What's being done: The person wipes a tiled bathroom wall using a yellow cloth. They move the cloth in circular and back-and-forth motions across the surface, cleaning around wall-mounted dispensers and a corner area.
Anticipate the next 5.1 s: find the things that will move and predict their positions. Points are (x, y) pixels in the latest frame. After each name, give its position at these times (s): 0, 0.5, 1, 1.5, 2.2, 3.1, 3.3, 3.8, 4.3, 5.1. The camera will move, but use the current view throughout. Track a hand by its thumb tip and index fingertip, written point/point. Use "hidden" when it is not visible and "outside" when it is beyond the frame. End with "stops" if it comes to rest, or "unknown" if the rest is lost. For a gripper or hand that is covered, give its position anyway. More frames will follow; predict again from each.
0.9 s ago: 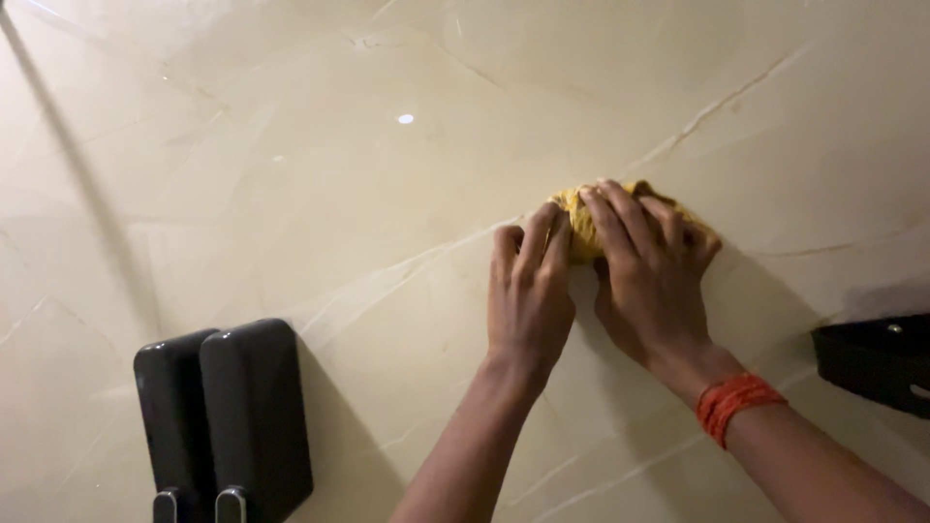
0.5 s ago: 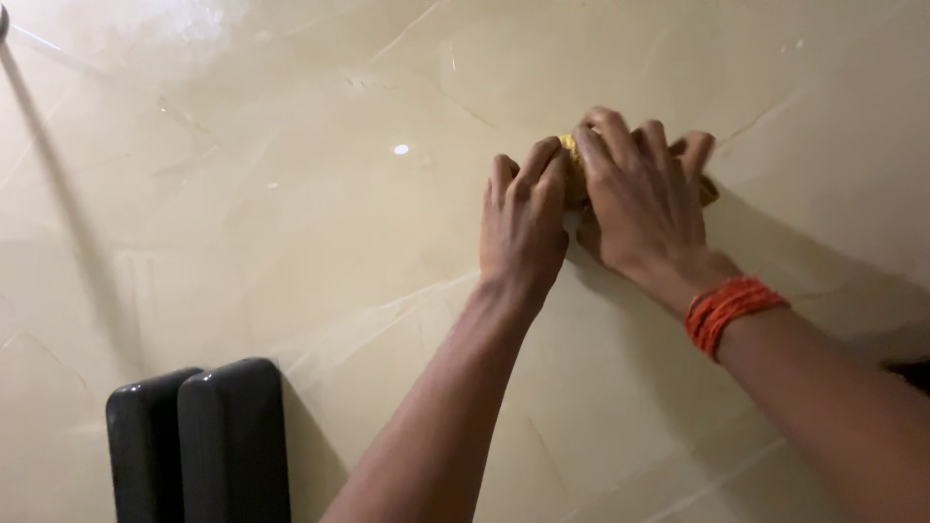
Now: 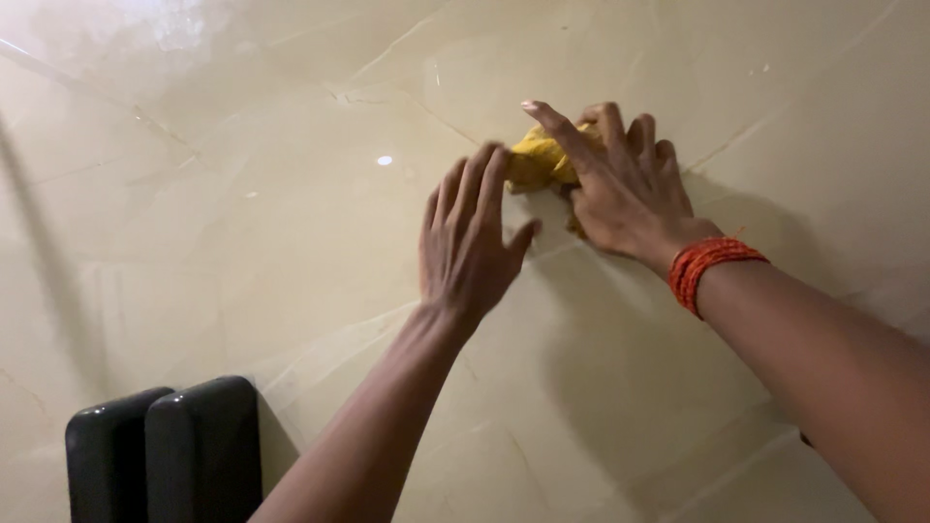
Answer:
yellow cloth: (574, 160) (566, 146) (592, 122) (595, 144) (591, 214) (618, 198) (608, 228) (587, 290) (577, 335) (552, 403)
left hand: (532, 230)/(500, 154) (521, 246)/(480, 181) (516, 246)/(479, 179) (515, 245)/(478, 179) (511, 251)/(480, 193) (506, 306)/(478, 245) (508, 305)/(480, 246) (505, 310)/(479, 251) (493, 369)/(474, 303) (437, 500)/(434, 408)
right hand: (588, 195)/(535, 111) (537, 175)/(542, 128) (585, 154)/(570, 98) (582, 182)/(569, 123) (585, 248)/(563, 200) (614, 235)/(599, 182) (605, 269)/(584, 217) (591, 329)/(560, 279) (573, 376)/(549, 325) (547, 485)/(535, 382)

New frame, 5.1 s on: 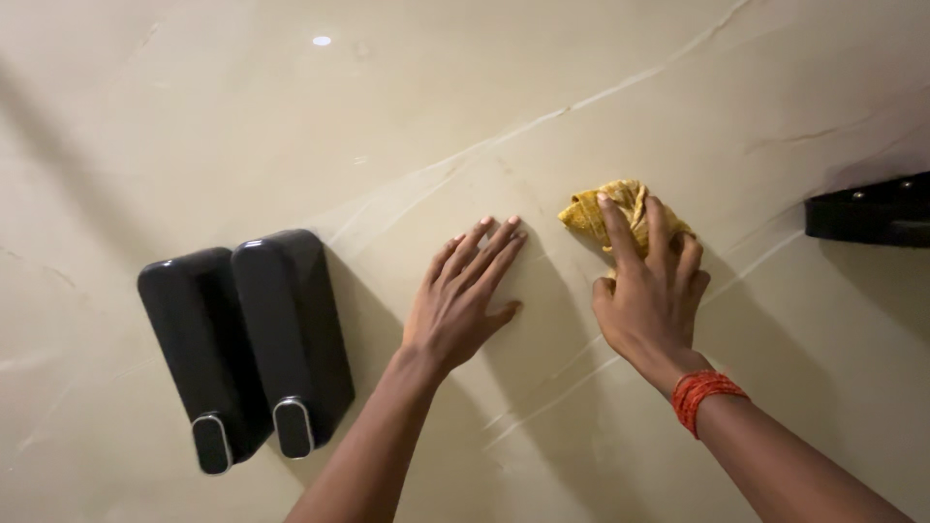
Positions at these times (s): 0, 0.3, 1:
yellow cloth: (619, 221) (597, 248) (516, 343)
left hand: (521, 309)/(519, 231) (499, 330)/(489, 234) (504, 374)/(474, 307)
right hand: (611, 288)/(605, 204) (597, 317)/(584, 231) (516, 399)/(507, 329)

